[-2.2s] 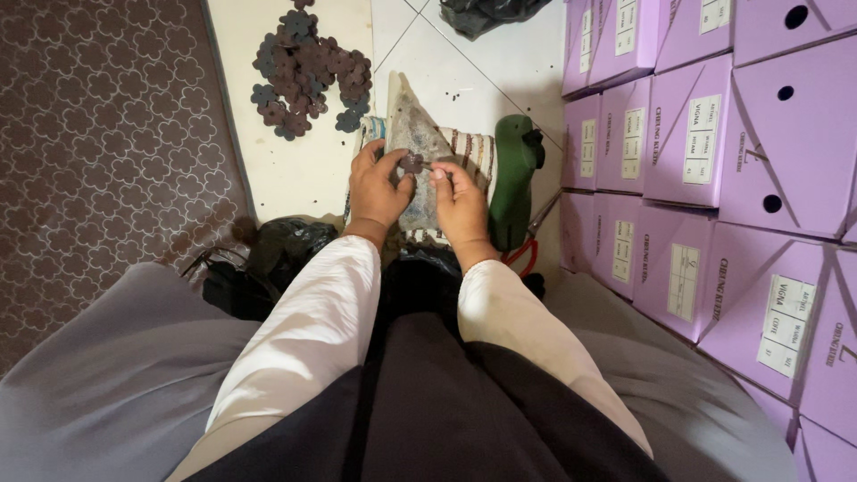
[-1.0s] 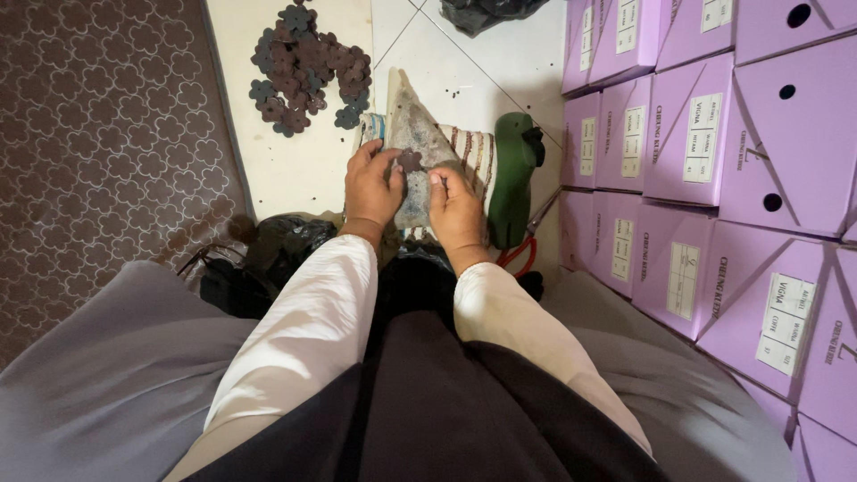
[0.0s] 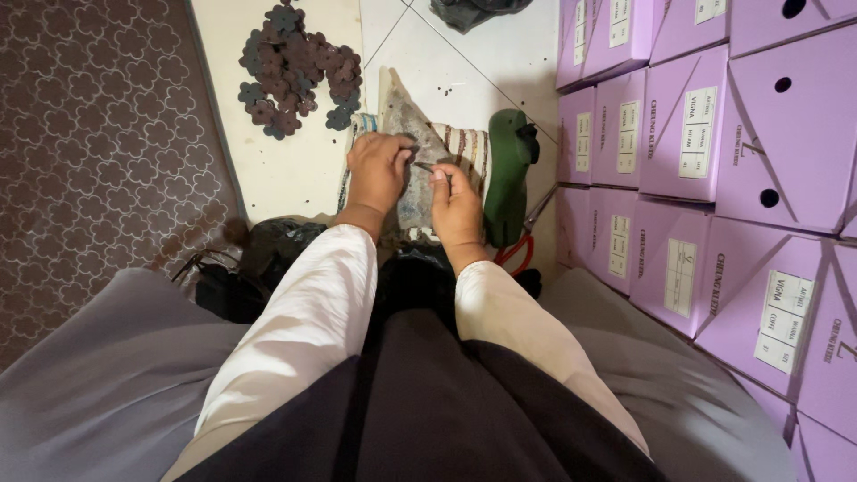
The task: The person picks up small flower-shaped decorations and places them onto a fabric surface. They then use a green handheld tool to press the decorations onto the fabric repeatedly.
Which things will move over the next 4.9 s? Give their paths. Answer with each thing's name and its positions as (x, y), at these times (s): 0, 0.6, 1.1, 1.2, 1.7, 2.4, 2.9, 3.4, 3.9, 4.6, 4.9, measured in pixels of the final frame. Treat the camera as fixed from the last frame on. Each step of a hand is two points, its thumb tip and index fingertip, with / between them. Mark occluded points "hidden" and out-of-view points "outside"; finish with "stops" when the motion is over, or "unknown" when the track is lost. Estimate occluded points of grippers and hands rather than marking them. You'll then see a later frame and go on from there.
left hand: (406, 155)/(408, 147) (393, 166)/(391, 153) (395, 171)/(403, 159) (396, 170)/(403, 157) (379, 169)/(373, 150) (398, 180)/(404, 167) (376, 153)/(379, 139) (413, 159)/(417, 140) (405, 169)/(373, 141) (403, 178)/(397, 153) (419, 164)/(416, 142)
right hand: (437, 173)/(435, 170) (441, 168)/(439, 165) (426, 172)/(424, 165) (426, 171)/(424, 165) (432, 155)/(435, 149) (419, 153)/(425, 151) (419, 156)/(426, 151) (414, 160)/(416, 151) (430, 158)/(432, 146) (421, 160)/(423, 154) (421, 163)/(422, 156)

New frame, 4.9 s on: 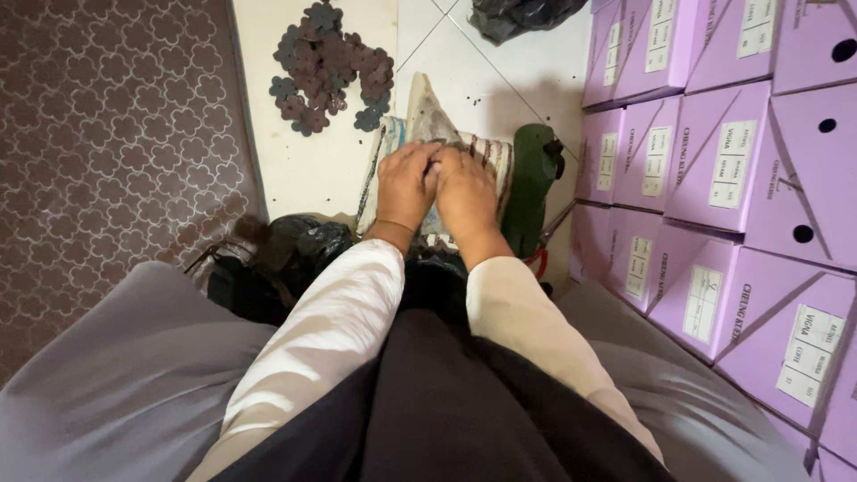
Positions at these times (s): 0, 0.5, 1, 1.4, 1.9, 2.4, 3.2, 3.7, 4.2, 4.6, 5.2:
green shoe last with black loop: (530, 185) (533, 169) (524, 183) (503, 159) (461, 152) (505, 162) (462, 167) (469, 166) (456, 166) (521, 158) (527, 134)
thin metal hole punch: (434, 161) (433, 157) (429, 161) (436, 153) (440, 150) (444, 147) hidden hidden hidden (443, 152) (443, 151)
left hand: (436, 167)/(436, 145) (432, 161)/(431, 153) (426, 164)/(429, 158) (437, 156)/(436, 148) (437, 149)/(436, 151) (442, 152)/(442, 146) (435, 154)/(431, 157) (440, 154)/(440, 151) (434, 162)/(433, 157) (441, 155)/(441, 151) (439, 154)/(442, 149)
right hand: (439, 166)/(440, 159) (515, 175)/(565, 171) (491, 209)/(536, 198) (470, 192)/(495, 185) (443, 199)/(487, 159) (452, 199)/(488, 165) (447, 215)/(495, 176) (450, 209)/(490, 176) (449, 215)/(480, 174) (450, 199)/(473, 172) (461, 182)/(485, 144)

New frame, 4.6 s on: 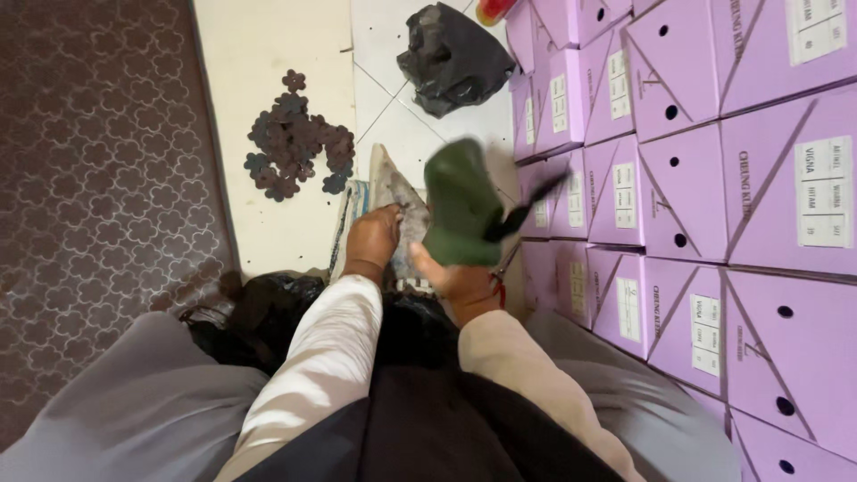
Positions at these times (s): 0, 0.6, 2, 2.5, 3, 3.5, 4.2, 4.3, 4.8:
green shoe last with black loop: (463, 212) (464, 192) (424, 225) (421, 225) (425, 221) (426, 222) (423, 219) (431, 210) (423, 215)
right hand: (408, 252)/(426, 227) (416, 236)/(433, 203) (413, 267)/(448, 231) (413, 266)/(450, 224) (417, 265)/(446, 224) (409, 264)/(443, 217) (412, 262)/(441, 233) (414, 250)/(453, 216) (406, 261)/(444, 223)

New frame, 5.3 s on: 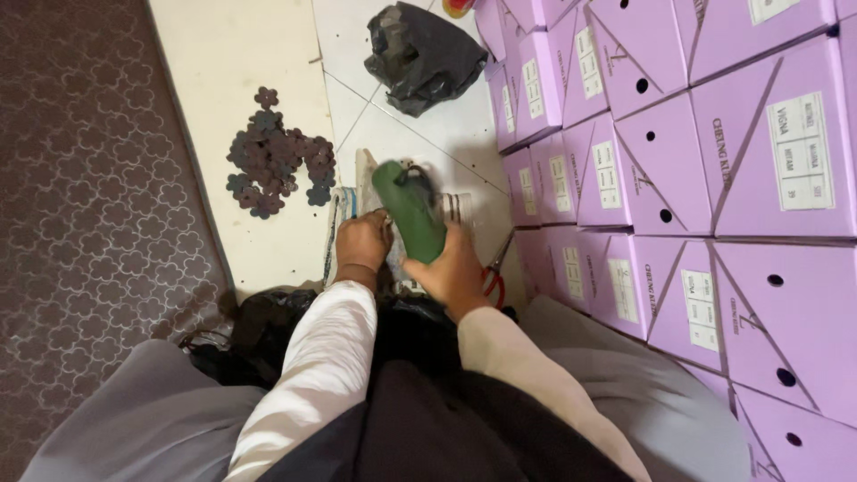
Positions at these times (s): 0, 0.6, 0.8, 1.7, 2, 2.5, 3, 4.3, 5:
green shoe last with black loop: (411, 216) (454, 212) (479, 223) stops
thin metal hole punch: hidden (389, 218) (389, 220) (389, 223) (387, 225) (391, 211) (395, 199) (373, 202) (403, 205)
brown flower cutout: hidden (391, 217) (391, 217) (380, 224) (380, 222) (383, 203) (377, 184) (357, 180) (334, 199)
left hand: (385, 223)/(385, 215) (384, 223)/(388, 218) (385, 226)/(388, 217) (370, 236)/(369, 222) (377, 229)/(374, 223) (377, 209)/(374, 208) (377, 185)/(370, 176) (355, 188)/(346, 173) (336, 200)/(337, 196)
right hand: (402, 260)/(440, 218) (433, 248)/(465, 228) (459, 247)/(491, 239) (391, 226)/(384, 214) (389, 228)/(385, 217) (393, 216)/(394, 205) (401, 208)/(406, 198) (381, 201)/(376, 223) (404, 205)/(395, 224)

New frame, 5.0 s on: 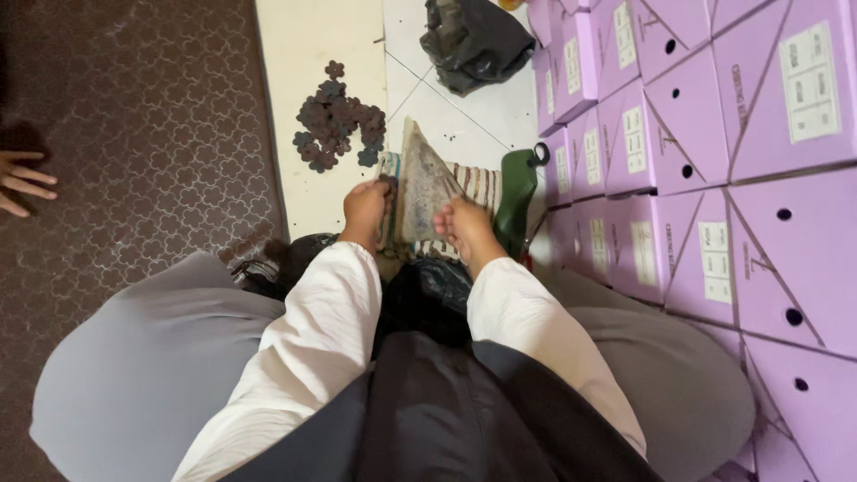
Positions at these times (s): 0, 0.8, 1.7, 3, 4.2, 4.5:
thin metal hole punch: (449, 190) (459, 215) (457, 225) (439, 222) (471, 201) (470, 202)
brown flower cutout: hidden hidden hidden (409, 247) (436, 209) (436, 210)
left hand: (389, 181)/(390, 178) (412, 209)/(416, 202) (434, 320)/(435, 323) (402, 253)/(405, 245) (411, 279)/(421, 274) (426, 280)/(422, 283)
right hand: (450, 190)/(439, 207) (456, 213)/(449, 230) (453, 226)/(449, 241) (437, 223)/(433, 235) (440, 205)/(454, 205) (440, 210)/(453, 209)

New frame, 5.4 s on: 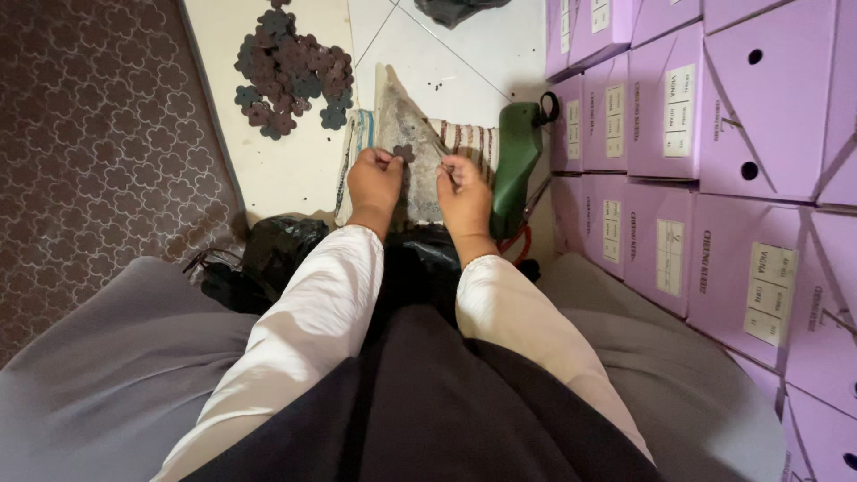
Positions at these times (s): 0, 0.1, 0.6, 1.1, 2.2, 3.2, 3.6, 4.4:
thin metal hole punch: (439, 153) (435, 156) (418, 162) stops
left hand: (398, 157)/(388, 158) (396, 163)/(383, 162) (397, 183)/(403, 169) (393, 183)/(393, 172) (400, 191)/(401, 168) (403, 191)/(407, 165) (404, 192)/(406, 163) (373, 168)/(363, 144)
right hand: (438, 167)/(443, 157) (439, 165)/(442, 156) (428, 168)/(428, 159) (425, 164)/(425, 155) (426, 165)/(423, 156) (425, 162)/(422, 151) (429, 166)/(426, 154) (418, 164)/(414, 157)

